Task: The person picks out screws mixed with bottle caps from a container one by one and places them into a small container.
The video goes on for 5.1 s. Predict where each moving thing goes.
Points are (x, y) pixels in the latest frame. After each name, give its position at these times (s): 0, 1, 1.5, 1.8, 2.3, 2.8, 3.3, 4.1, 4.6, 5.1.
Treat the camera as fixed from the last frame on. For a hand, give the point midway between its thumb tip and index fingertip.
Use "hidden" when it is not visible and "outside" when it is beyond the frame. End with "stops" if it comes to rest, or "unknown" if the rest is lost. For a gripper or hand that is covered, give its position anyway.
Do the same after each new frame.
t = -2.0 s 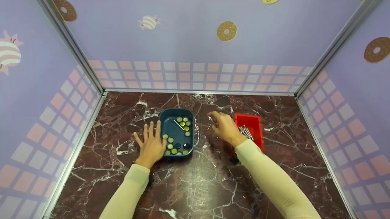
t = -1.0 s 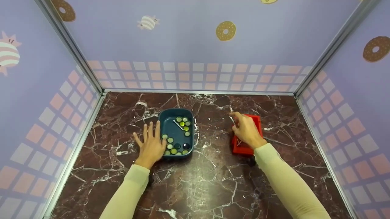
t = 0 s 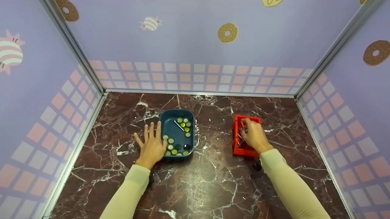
silver screw: (179, 126) (179, 126) (179, 126) (179, 126) (179, 126) (179, 126) (179, 126) hidden hidden (173, 135)
right hand: (241, 123) (239, 122) (231, 119) (221, 120) (205, 120) (189, 120) (178, 121) (177, 128) (173, 131) (173, 134)

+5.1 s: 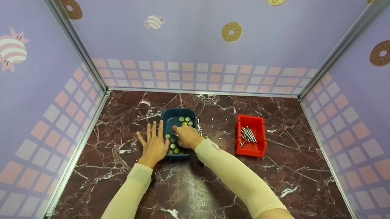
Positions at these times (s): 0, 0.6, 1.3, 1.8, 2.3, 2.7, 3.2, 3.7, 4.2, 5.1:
silver screw: (175, 134) (178, 134) (183, 132) (192, 130) (199, 128) (206, 127) (218, 126) (233, 125) (244, 126) (248, 131)
right hand: (176, 133) (176, 131) (180, 129) (186, 128) (195, 125) (203, 125) (215, 123) (230, 122) (241, 122) (244, 127)

